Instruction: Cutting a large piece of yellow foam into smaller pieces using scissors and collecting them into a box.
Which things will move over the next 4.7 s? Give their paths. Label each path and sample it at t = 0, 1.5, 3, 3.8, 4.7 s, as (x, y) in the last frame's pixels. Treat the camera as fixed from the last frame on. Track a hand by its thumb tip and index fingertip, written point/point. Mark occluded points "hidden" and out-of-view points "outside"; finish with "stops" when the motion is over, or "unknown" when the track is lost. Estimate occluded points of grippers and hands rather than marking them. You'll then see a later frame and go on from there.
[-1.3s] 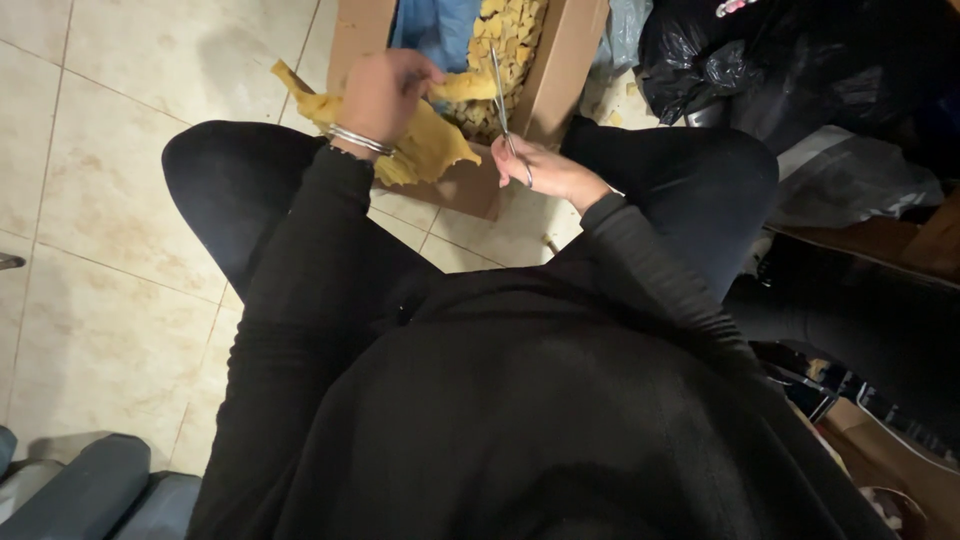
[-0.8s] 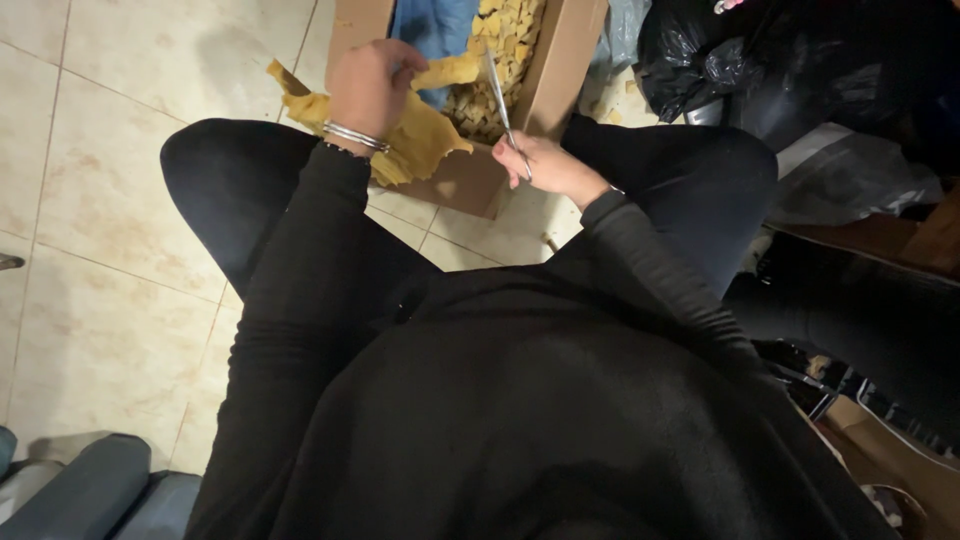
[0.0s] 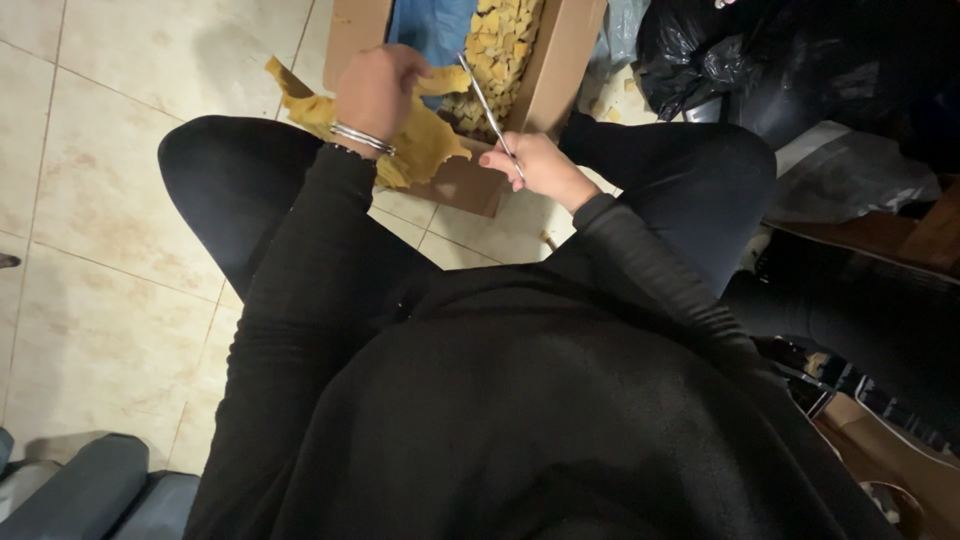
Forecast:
metal scissors: (490, 117) (468, 107) (443, 100) (482, 149) (528, 95)
large yellow foam sheet: (414, 141) (408, 125) (399, 122) (426, 153) (459, 129)
left hand: (406, 72)/(423, 72) (410, 66)/(416, 58) (417, 67)/(411, 61) (453, 92)/(440, 65) (460, 102)/(445, 72)
right hand: (483, 161)/(493, 170) (460, 154)/(461, 153) (427, 158)/(445, 161) (476, 178)/(481, 189) (498, 150)/(503, 134)

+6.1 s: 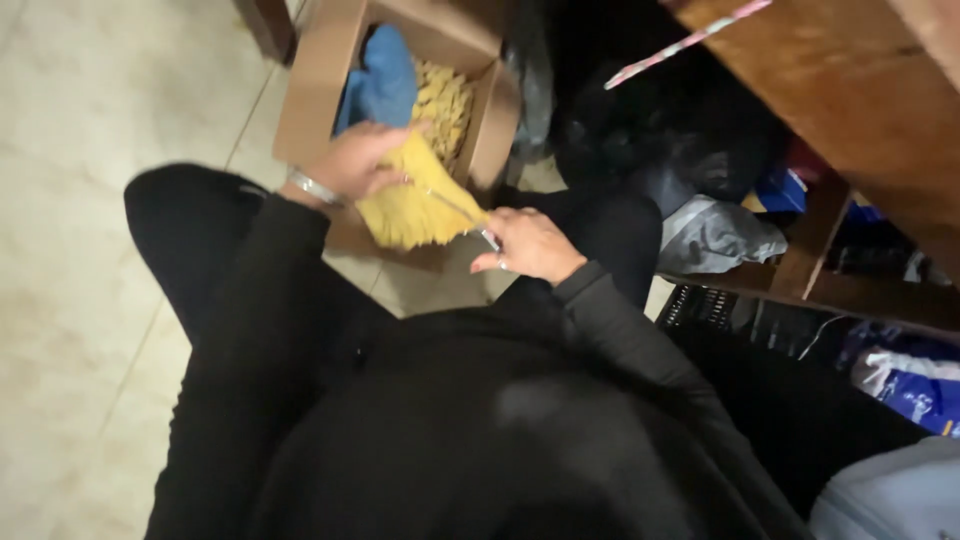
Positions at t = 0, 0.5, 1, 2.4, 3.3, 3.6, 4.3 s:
metal scissors: (468, 219) (475, 213) (468, 207) (489, 211) (480, 190) (477, 197) (480, 198)
large yellow foam sheet: (413, 195) (440, 194) (453, 221) (446, 213) (415, 234) (417, 238) (421, 251)
left hand: (415, 183)/(420, 130) (422, 182)/(422, 135) (445, 199)/(434, 189) (417, 209)/(448, 161) (395, 232)/(397, 175) (396, 239)/(403, 178) (397, 248)/(405, 192)
right hand: (465, 272)/(493, 237) (475, 263)/(498, 239) (475, 269)/(500, 235) (491, 266)/(516, 238) (474, 224)/(484, 235) (471, 227)/(480, 237) (475, 222)/(492, 244)

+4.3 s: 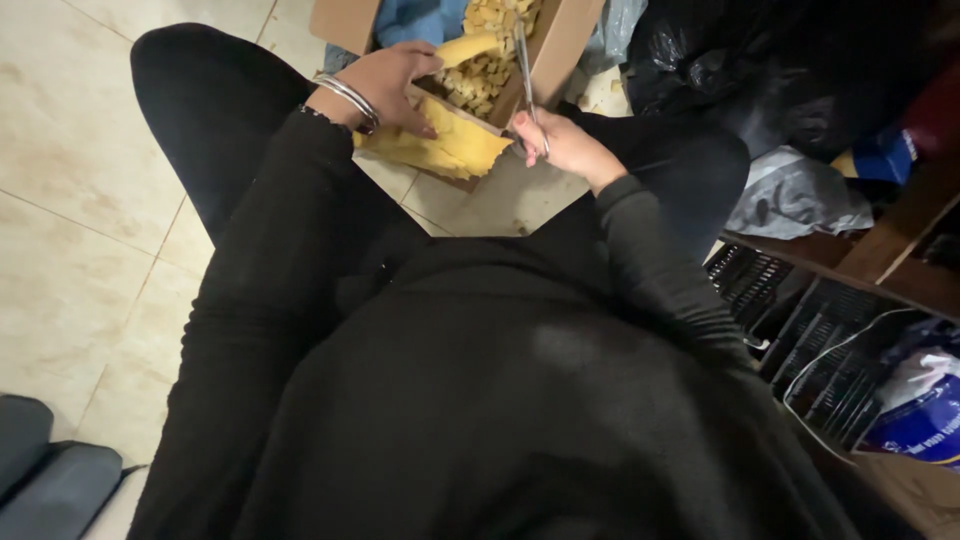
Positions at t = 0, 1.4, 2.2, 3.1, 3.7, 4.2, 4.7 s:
metal scissors: (526, 87) (509, 90) (506, 101) (510, 100) (517, 96) (503, 92) (500, 105)
left hand: (421, 135)/(437, 66) (427, 147)/(444, 63) (437, 153)/(467, 71) (435, 150)/(457, 67) (438, 152)/(455, 69) (441, 154)/(459, 78) (451, 157)/(474, 90)
right hand: (516, 116)/(530, 147) (499, 133)/(511, 147) (495, 147)/(507, 148) (499, 145)/(509, 148) (504, 139)/(511, 149) (494, 147)/(508, 155) (494, 157)/(512, 155)

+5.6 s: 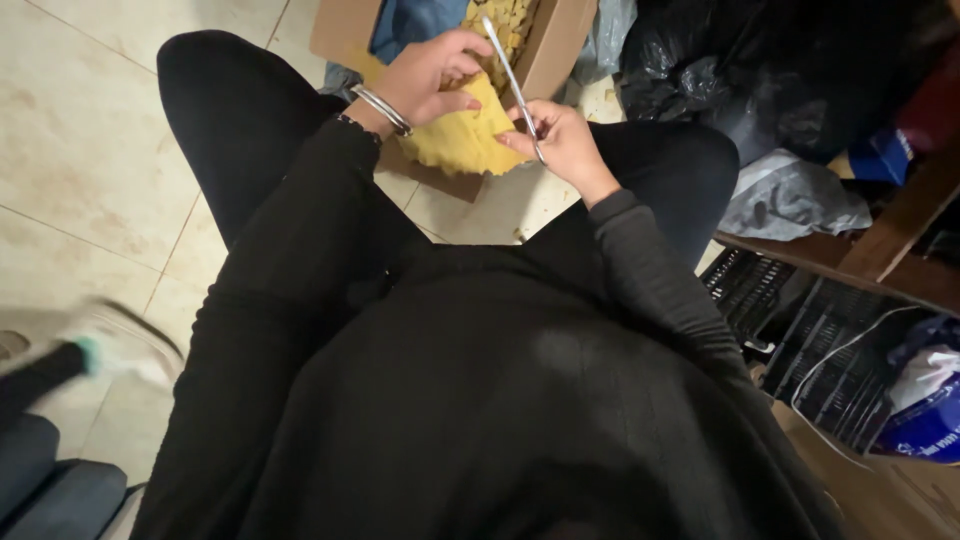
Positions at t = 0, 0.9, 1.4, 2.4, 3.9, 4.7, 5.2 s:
metal scissors: (514, 87) (544, 152) (540, 138) (529, 134) (538, 83) (526, 95) (519, 80)
large yellow foam sheet: (462, 127) (462, 108) (454, 108) (467, 154) (436, 138) (427, 141) (428, 133)
left hand: (471, 110)/(485, 52) (458, 95)/(440, 68) (459, 91)/(440, 64) (490, 121)/(452, 110) (422, 128)/(452, 68) (412, 130)/(429, 74) (401, 117)/(425, 69)
right hand: (503, 142)/(508, 123) (539, 220)/(569, 170) (540, 198)/(578, 166) (528, 192)/(544, 130) (526, 137)/(539, 139) (512, 130)/(522, 149) (504, 130)/(519, 143)

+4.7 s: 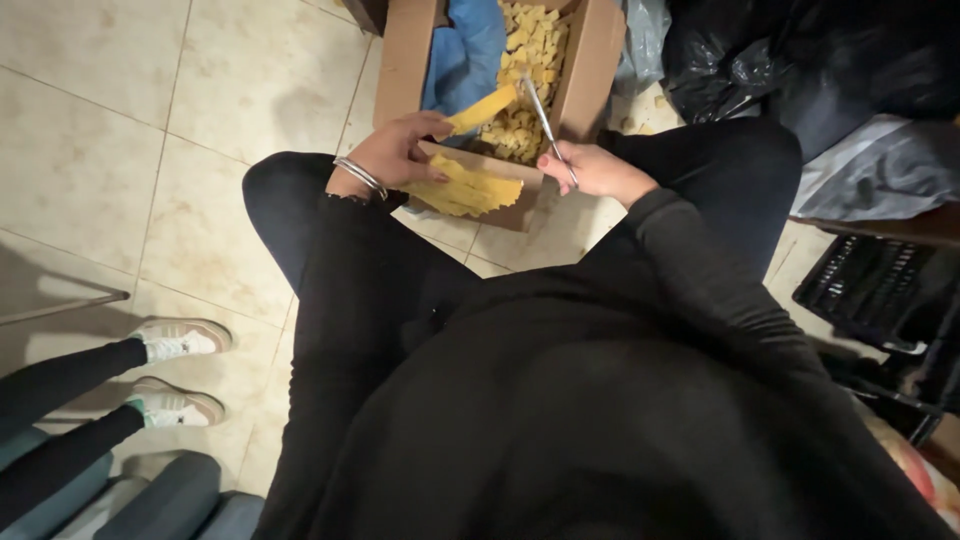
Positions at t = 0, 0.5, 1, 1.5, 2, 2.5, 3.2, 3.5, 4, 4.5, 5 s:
metal scissors: (546, 127) (533, 116) (521, 136) (511, 121) (549, 126) (534, 135) (546, 133) (532, 150) (534, 152) (526, 154) (538, 163)
large yellow foam sheet: (459, 186) (461, 179) (455, 188) (446, 187) (466, 196) (466, 195) (466, 188) (478, 199) stops
left hand: (444, 180)/(453, 128) (435, 170)/(450, 125) (444, 177)/(457, 128) (445, 179)/(450, 130) (450, 174)/(457, 129) (457, 186)/(477, 141) (456, 176)/(477, 124) (468, 185)/(487, 138) stops
right hand: (537, 162)/(554, 177) (527, 163)/(545, 172) (506, 161)/(522, 169) (504, 161)/(515, 164) (542, 169)/(545, 172) (533, 180)/(544, 183) (543, 181)/(551, 180) (524, 194)/(538, 190) (528, 187)/(539, 197) (523, 198)/(542, 194) (532, 200)/(548, 204)

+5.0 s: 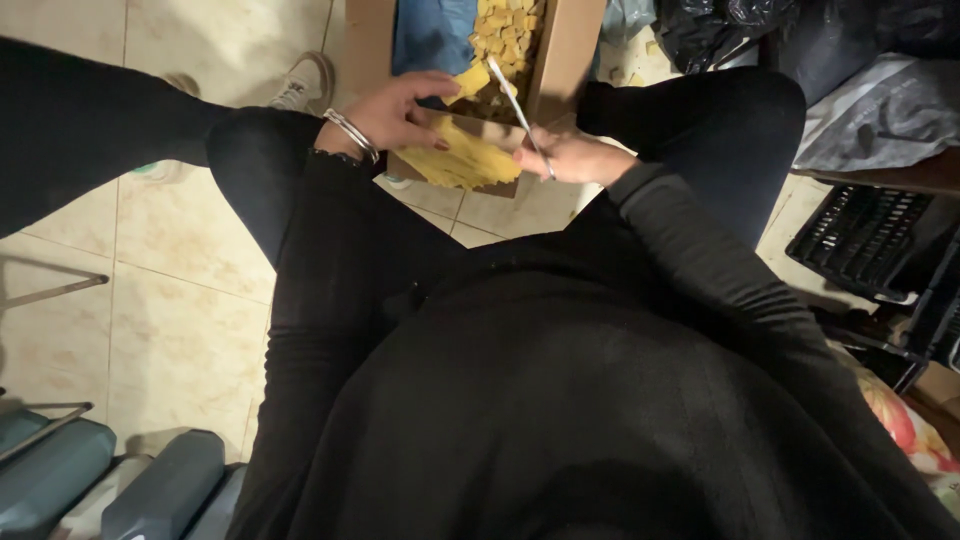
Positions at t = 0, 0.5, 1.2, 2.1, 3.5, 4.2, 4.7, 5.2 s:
metal scissors: (519, 114) (506, 115) (507, 115) (509, 114) (508, 125) (505, 121) (497, 122) (495, 129)
left hand: (435, 147)/(456, 92) (438, 152)/(456, 97) (440, 159)/(471, 99) (444, 160)/(463, 112) (446, 159)/(454, 113) (445, 162)/(455, 112) (447, 161)/(462, 116) (455, 162)/(469, 123)
right hand: (514, 157)/(534, 159) (502, 163)/(531, 164) (506, 170)/(523, 156) (503, 162)/(529, 167) (506, 183)/(540, 151) (507, 170)/(527, 161) (498, 172)/(520, 162) (496, 180)/(522, 154)

